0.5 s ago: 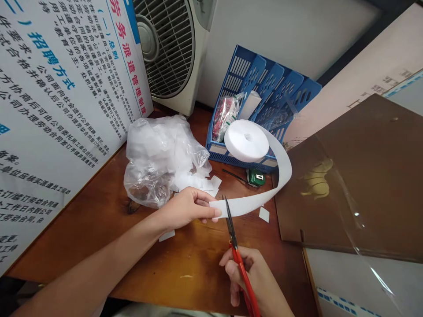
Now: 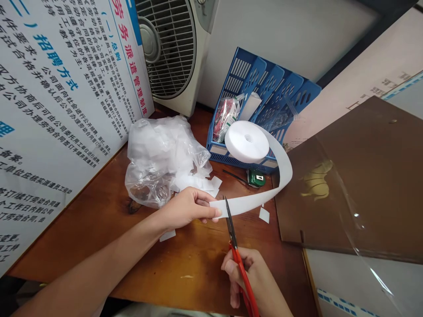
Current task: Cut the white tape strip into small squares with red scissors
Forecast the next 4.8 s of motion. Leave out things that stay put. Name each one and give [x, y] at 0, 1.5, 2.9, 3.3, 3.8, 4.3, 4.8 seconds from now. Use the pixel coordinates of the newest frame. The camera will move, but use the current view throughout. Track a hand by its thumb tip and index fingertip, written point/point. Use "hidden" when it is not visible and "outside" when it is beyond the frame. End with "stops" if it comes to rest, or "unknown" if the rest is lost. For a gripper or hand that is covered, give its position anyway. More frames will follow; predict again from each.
red-handled scissors: [235, 250] [254, 241] [259, 240] [260, 239] [259, 237] [263, 242] [268, 240]
small white tape square: [218, 209] [196, 182] [182, 165] [183, 171] [184, 171] [223, 213] [233, 201]
left hand: [223, 214]/[224, 215] [198, 185]/[198, 188] [186, 172]/[188, 167] [187, 175]/[190, 173] [183, 172]/[189, 177] [220, 210]/[223, 216] [228, 199]/[231, 203]
right hand: [221, 259]/[225, 272] [241, 242]/[236, 253] [249, 238]/[240, 247] [249, 237]/[239, 246] [247, 237]/[237, 245] [252, 240]/[240, 248] [258, 237]/[245, 245]

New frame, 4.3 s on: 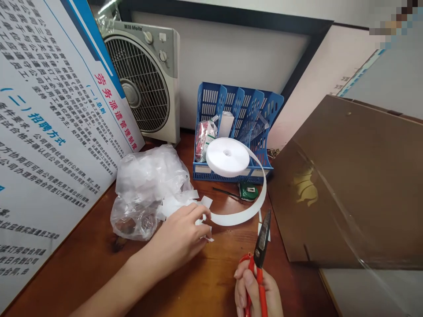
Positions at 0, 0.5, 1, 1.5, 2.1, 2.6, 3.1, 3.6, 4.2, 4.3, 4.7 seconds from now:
red-handled scissors: [258, 267] [265, 264] [262, 253] [252, 213] [244, 228] [256, 226] [262, 228] [259, 227] [271, 231] [281, 234] [246, 238]
white tape strip with roll: [260, 202] [263, 201] [252, 201] [254, 196] [257, 201] [263, 203] [265, 206] [263, 201] [257, 195] [252, 189] [261, 194]
small white tape square: [208, 238] [220, 221] [201, 231] [202, 231] [205, 228] [210, 232] [209, 243] [212, 245] [206, 237] [204, 235] [209, 238]
left hand: [205, 235]/[209, 241] [214, 220]/[218, 225] [210, 238]/[207, 238] [211, 241]/[207, 238] [214, 235]/[209, 215] [215, 233]/[216, 227] [214, 246]/[218, 237] [211, 251]/[217, 245] [210, 241]/[212, 234] [209, 240]/[211, 233] [214, 243]/[217, 235]
right hand: [243, 266]/[235, 278] [250, 262]/[242, 274] [246, 250]/[237, 259] [224, 223]/[231, 232] [214, 238]/[227, 239] [229, 229]/[238, 242] [233, 229]/[240, 245] [230, 232]/[241, 245] [240, 230]/[246, 229] [246, 229]/[253, 231] [218, 237]/[227, 245]

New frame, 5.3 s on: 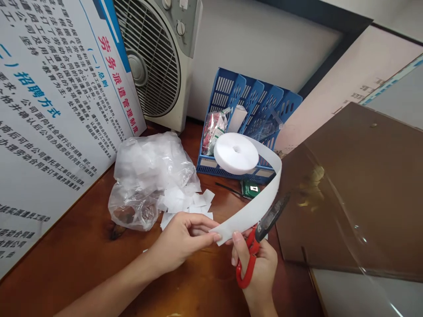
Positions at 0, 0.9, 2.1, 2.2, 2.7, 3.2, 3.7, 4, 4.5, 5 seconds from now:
red-handled scissors: [257, 237] [255, 238] [233, 258] [231, 259] stops
small white tape square: [221, 234] [220, 227] [209, 216] stops
left hand: [223, 238]/[226, 229] [224, 228]/[228, 229] [211, 218]/[213, 210] [211, 218]/[213, 210] [212, 219]/[213, 214] [212, 219]/[213, 214] [212, 220]/[213, 212] [212, 219]/[213, 212] [212, 220]/[213, 214] [211, 220]/[212, 216]

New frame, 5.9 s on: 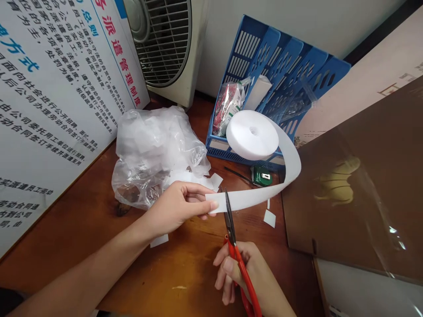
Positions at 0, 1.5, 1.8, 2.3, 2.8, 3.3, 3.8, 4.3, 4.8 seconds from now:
red-handled scissors: [233, 245] [257, 243] [257, 243] [257, 242] [274, 244] [273, 241] [272, 226] [271, 197] [295, 206]
white tape strip with roll: [278, 188] [273, 185] [273, 185] [273, 185] [273, 185] [279, 183] [293, 198] [286, 180] [298, 192]
small white tape square: [216, 203] [179, 178] [174, 178] [173, 182] [192, 189] [212, 198] [233, 206] [220, 187] [225, 196]
left hand: [220, 207]/[220, 202] [180, 182]/[181, 183] [175, 186]/[174, 186] [171, 189]/[169, 188] [222, 207]/[222, 209] [225, 186]/[224, 191] [235, 204]/[238, 207] [219, 190]/[222, 192] [215, 213]/[220, 216]
right hand: [219, 257]/[217, 265] [239, 245]/[235, 257] [238, 243]/[236, 255] [240, 242]/[237, 253] [257, 242]/[246, 246] [257, 239]/[245, 244] [258, 218]/[250, 214] [246, 191]/[248, 198] [262, 198]/[265, 205]

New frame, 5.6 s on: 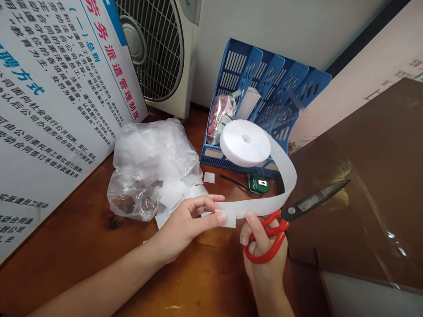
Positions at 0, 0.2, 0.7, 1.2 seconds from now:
red-handled scissors: [285, 217] [284, 218] [283, 218] [274, 224]
small white tape square: [227, 219] [227, 211] stops
left hand: [224, 216]/[221, 216] [224, 211]/[222, 211] [224, 209]/[219, 196] [226, 212]/[221, 203]
right hand: [247, 211]/[253, 233] [246, 212]/[251, 229] [245, 212]/[251, 230] [236, 219]/[240, 234]

